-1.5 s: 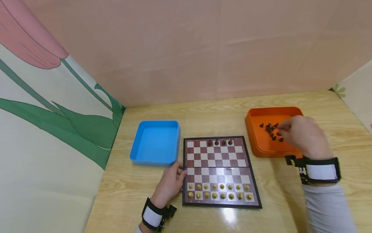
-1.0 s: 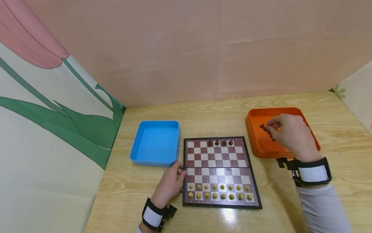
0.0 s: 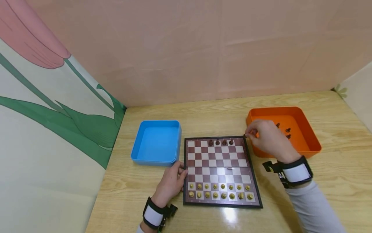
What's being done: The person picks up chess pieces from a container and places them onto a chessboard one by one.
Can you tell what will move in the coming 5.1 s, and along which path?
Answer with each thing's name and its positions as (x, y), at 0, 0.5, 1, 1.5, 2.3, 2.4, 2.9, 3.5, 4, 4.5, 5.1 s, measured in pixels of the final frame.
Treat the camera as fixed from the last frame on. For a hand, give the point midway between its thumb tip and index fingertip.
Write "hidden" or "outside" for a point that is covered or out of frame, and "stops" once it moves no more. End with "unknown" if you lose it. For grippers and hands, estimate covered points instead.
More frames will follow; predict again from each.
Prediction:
dark chess rook: (245, 136) (238, 142) stops
right hand: (256, 136) (249, 139) (248, 140) (248, 141) (248, 141) (248, 140) (255, 132) (274, 125) (288, 123) (288, 127) (291, 126)

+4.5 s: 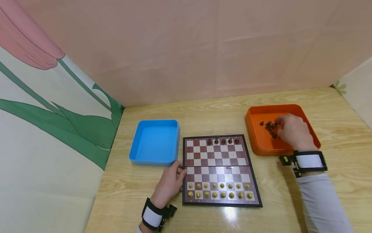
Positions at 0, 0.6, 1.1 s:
dark chess bishop: (276, 123) (278, 124) (263, 120)
right hand: (287, 125) (290, 124) (276, 119)

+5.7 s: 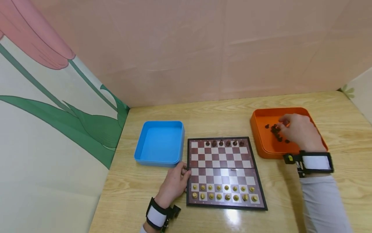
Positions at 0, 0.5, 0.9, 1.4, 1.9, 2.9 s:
dark chess knight: hidden hidden (278, 129) (278, 129) (279, 131) (266, 122)
right hand: (288, 124) (288, 128) (288, 128) (290, 130) (292, 130) (276, 121)

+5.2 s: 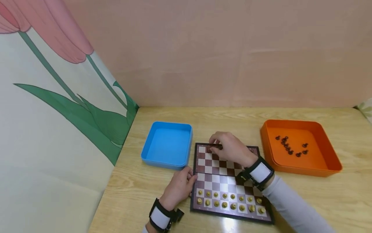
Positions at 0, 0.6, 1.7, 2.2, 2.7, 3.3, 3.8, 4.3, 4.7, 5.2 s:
dark chess rook: (285, 138) (285, 138) (285, 138) (286, 139) (287, 139) (289, 135) (268, 132) (243, 133) (228, 138) (210, 141)
right hand: (219, 148) (252, 137) (295, 137) (296, 140) (296, 141) (302, 135) (279, 133) (253, 135) (238, 138) (219, 141)

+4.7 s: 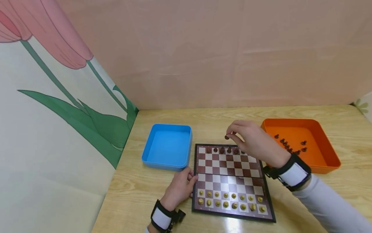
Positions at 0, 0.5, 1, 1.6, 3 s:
dark chess rook: (227, 137) (209, 141) (203, 145) (202, 149) (202, 150)
right hand: (237, 138) (218, 142) (212, 144) (210, 149) (212, 148)

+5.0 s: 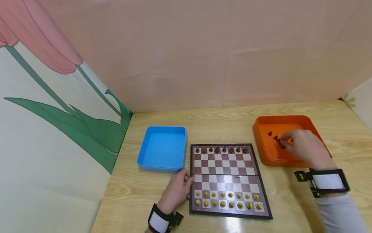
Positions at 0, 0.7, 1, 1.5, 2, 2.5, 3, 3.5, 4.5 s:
dark chess pawn: (282, 147) (283, 147) (283, 147) (281, 145) (271, 141) (260, 146) (248, 153) (247, 156) (246, 157)
right hand: (291, 143) (293, 146) (293, 146) (291, 144) (282, 142) (271, 147) (258, 153) (256, 156) (256, 157)

